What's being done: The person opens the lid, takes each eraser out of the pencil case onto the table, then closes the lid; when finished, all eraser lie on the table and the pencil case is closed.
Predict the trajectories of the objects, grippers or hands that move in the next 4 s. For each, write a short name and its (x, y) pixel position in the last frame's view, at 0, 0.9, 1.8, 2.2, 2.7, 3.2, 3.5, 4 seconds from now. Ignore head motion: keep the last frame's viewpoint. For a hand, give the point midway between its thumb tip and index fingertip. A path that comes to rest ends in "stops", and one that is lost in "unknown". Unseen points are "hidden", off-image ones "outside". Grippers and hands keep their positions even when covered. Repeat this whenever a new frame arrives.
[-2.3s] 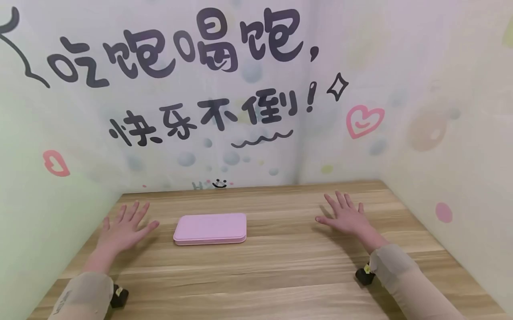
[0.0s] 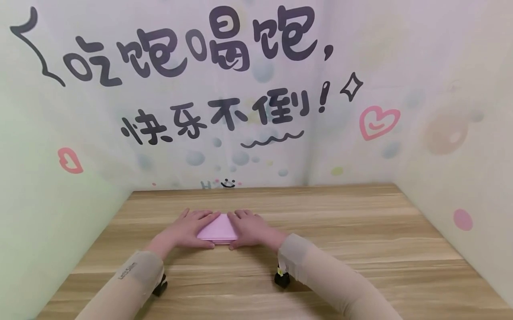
pink pencil case: (219, 228) (218, 229) (219, 229) (219, 223) (221, 219) stops
left hand: (217, 228) (217, 229) (192, 211) (191, 211) (196, 209) (197, 216) (197, 220) (197, 221)
right hand: (228, 229) (226, 228) (235, 215) (240, 202) (248, 194) (248, 211) (249, 219) (249, 228)

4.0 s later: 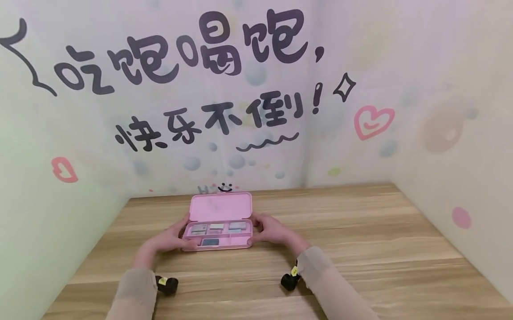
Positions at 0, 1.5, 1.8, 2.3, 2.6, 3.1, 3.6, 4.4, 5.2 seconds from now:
right hand: (246, 231) (246, 213) (241, 216) (238, 221) (236, 225) (234, 227) (235, 226) (236, 225) (239, 219)

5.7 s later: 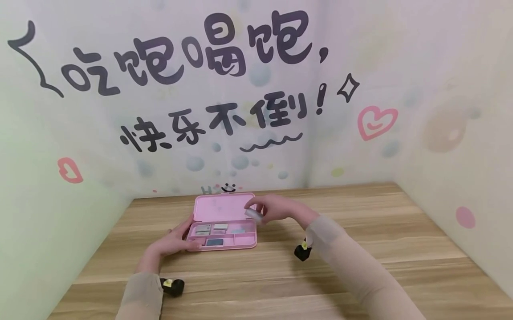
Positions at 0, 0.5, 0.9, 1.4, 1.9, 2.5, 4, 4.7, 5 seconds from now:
pale lavender eraser: (254, 214) (262, 215) (268, 217) (274, 211) (273, 210) (274, 215) (275, 219) (275, 220) (274, 226)
right hand: (253, 216) (261, 216) (266, 217) (271, 211) (270, 211) (271, 216) (271, 221) (271, 219) (267, 213)

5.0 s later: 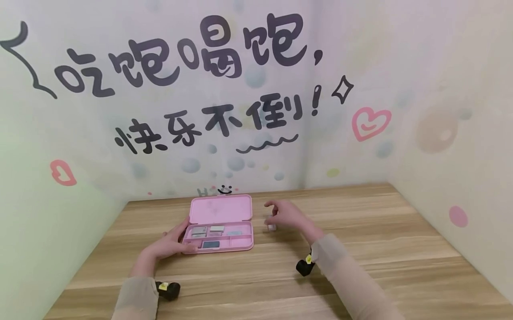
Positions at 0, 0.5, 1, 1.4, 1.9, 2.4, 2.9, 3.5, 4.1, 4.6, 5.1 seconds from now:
light blue eraser: (235, 233) (235, 233) (235, 233) (235, 233) (235, 233) (235, 232) (235, 227) (244, 220) (254, 218) (270, 213) (280, 217)
right hand: (264, 214) (247, 219) (237, 225) (234, 229) (232, 230) (233, 231) (234, 225) (243, 219) (253, 219) (269, 214) (280, 218)

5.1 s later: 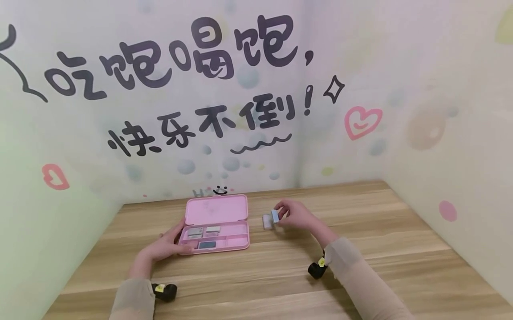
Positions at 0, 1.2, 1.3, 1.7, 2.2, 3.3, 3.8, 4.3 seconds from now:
right hand: (275, 217) (279, 221) (279, 221) (279, 221) (278, 220) (228, 222) (216, 227) (213, 229)

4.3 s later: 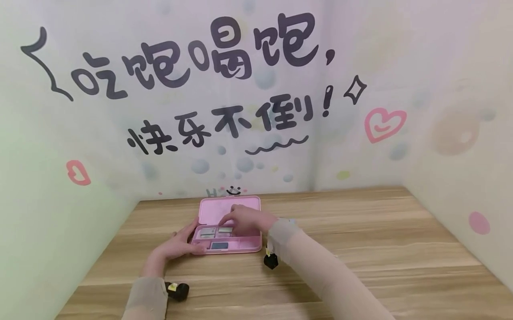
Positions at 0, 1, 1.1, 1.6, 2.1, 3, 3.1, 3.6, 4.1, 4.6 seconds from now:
cream white eraser: (225, 229) (226, 230) (226, 230) (226, 228) (227, 214) (255, 212) (259, 212) (276, 215) (293, 218) (302, 220)
right hand: (226, 230) (225, 231) (225, 231) (226, 229) (226, 215) (253, 213) (257, 214) (274, 217) (291, 219) (300, 221)

